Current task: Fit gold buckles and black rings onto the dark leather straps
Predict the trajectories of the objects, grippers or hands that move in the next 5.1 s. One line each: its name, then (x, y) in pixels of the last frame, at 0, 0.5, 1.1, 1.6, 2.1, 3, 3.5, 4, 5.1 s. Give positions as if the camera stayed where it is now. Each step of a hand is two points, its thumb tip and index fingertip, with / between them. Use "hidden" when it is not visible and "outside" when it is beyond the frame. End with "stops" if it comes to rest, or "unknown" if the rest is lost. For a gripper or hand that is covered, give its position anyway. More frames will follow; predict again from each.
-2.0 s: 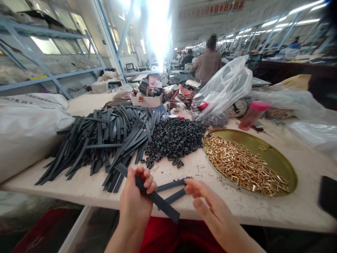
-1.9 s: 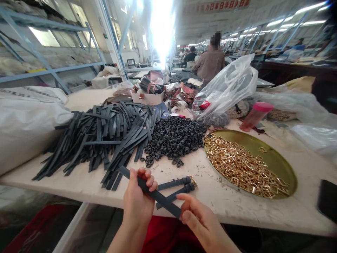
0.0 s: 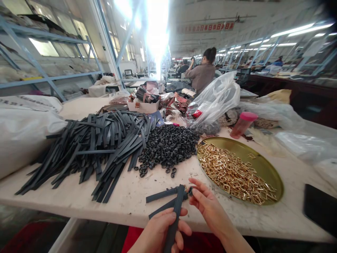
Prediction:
dark leather strap: (175, 218) (180, 208) (178, 217) (178, 198) (179, 202) (183, 210) (183, 214) (183, 219) (170, 200)
small black ring: (191, 190) (192, 196) (183, 210) (177, 199) (177, 204) (179, 215) hidden hidden hidden
gold buckle: hidden hidden hidden hidden hidden (183, 208) (181, 214) (180, 221) (174, 195)
left hand: (178, 211)/(186, 212) (179, 209)/(177, 222) (183, 218)/(186, 227) (182, 202)/(181, 210) unknown
right hand: (194, 188)/(191, 182) (196, 196)/(193, 193) (186, 211)/(183, 208) (206, 181)/(203, 183) (209, 177)/(210, 181) (188, 206)/(189, 213) (188, 209)/(186, 216) (181, 221)/(187, 222) (181, 190)/(182, 198)

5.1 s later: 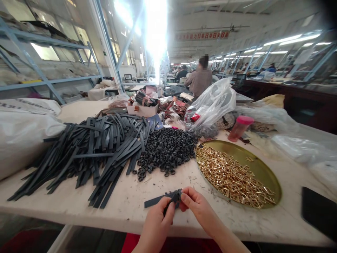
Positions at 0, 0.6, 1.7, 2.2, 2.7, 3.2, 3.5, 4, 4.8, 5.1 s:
dark leather strap: (170, 205) (175, 221) (175, 236) (179, 229) (185, 232) (184, 243) (185, 234) (168, 197) (156, 199) (156, 199)
dark leather strap: hidden hidden hidden hidden hidden hidden hidden hidden (163, 185) (168, 196)
small black ring: hidden hidden (171, 236) (182, 226) (185, 230) (186, 239) hidden hidden hidden hidden
gold buckle: (173, 200) hidden (184, 227) (196, 218) (201, 225) hidden hidden hidden hidden hidden
small black ring: (178, 196) (181, 214) hidden (191, 217) (195, 225) (197, 230) hidden hidden hidden hidden
left hand: (174, 203)/(176, 210) (180, 224)/(185, 230) (181, 234)/(181, 234) (187, 233)/(183, 226) (191, 234)/(186, 229) (187, 235)/(187, 229) (183, 242)/(184, 246) (171, 195)/(172, 203) (140, 191)/(145, 184) (168, 208)/(171, 200)
right hand: (181, 195)/(181, 202) (183, 214)/(180, 213) (187, 233)/(184, 235) (187, 215)/(190, 213) (187, 226)/(187, 229) (190, 233)/(191, 239) (187, 230)/(186, 235) (173, 189)/(173, 196) (185, 174)/(182, 171) (173, 174)/(170, 177)

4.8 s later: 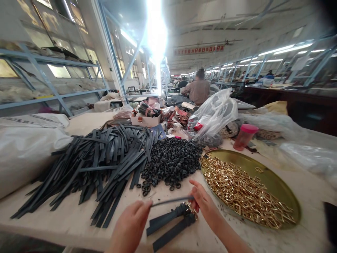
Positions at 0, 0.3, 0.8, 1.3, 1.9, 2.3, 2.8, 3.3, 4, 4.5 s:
dark leather strap: (170, 201) (176, 214) (168, 217) (191, 227) (191, 234) (194, 233) (186, 204) (193, 208) (189, 221) (188, 228)
small black ring: hidden hidden hidden (200, 206) (197, 227) (198, 229) (194, 219) (191, 210) (186, 225) (184, 232)
gold buckle: hidden hidden hidden hidden hidden hidden hidden (202, 210) (199, 227) (195, 232)
left hand: (146, 207)/(151, 199) (176, 228)/(179, 219) (173, 217)/(177, 215) (186, 230)/(188, 245) (189, 233)/(191, 248) (197, 237)/(200, 237) (190, 205)/(190, 211) (199, 215)/(197, 215) (194, 230)/(194, 233) (192, 235)/(192, 240)
right hand: (192, 189)/(188, 184) (179, 188)/(177, 192) (184, 188)/(181, 191) (202, 204)/(201, 205) (200, 223)/(196, 220) (200, 228)/(198, 224) (213, 188)/(212, 188) (205, 211)/(207, 217) (200, 230)/(197, 236) (195, 234)/(193, 231)

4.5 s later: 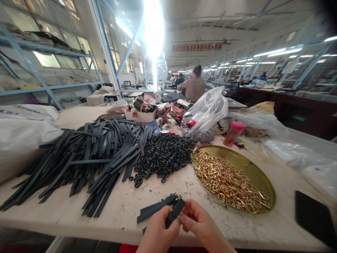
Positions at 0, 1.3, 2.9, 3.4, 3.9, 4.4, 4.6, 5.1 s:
dark leather strap: (174, 214) (180, 219) (180, 230) (180, 223) (174, 196) (172, 187) (173, 191) (170, 186)
gold buckle: (180, 216) (177, 221) (177, 230) (177, 224) hidden hidden hidden hidden
small black ring: hidden hidden hidden hidden hidden hidden (184, 165) (177, 186)
left hand: (178, 219)/(178, 223) (180, 224)/(178, 234) (180, 236)/(174, 245) (180, 231)/(177, 239) (177, 197)/(175, 203) (173, 186)/(171, 194) (173, 189)/(172, 197) (171, 188)/(172, 193)
right hand: (180, 217)/(179, 216) (183, 215)/(180, 223) (178, 241)/(177, 229) (182, 222)/(184, 225) (189, 171)/(187, 176) (181, 161)/(182, 159) (182, 162)/(183, 159) (178, 182)/(178, 186)

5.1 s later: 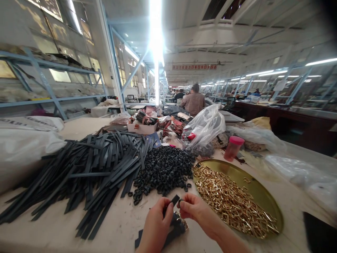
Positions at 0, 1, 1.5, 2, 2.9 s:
dark leather strap: (172, 204) (171, 226) (173, 244) outside outside
small black ring: hidden hidden hidden (179, 252) outside
gold buckle: hidden (174, 215) (184, 231) (190, 241) outside
small black ring: (179, 204) (177, 224) hidden hidden outside
left hand: (172, 206)/(174, 212) (174, 227)/(173, 222) (179, 247)/(177, 247) outside/(183, 250) outside
right hand: (179, 199)/(180, 204) (187, 210)/(179, 223) (184, 236)/(185, 247) (183, 244)/(186, 245) outside

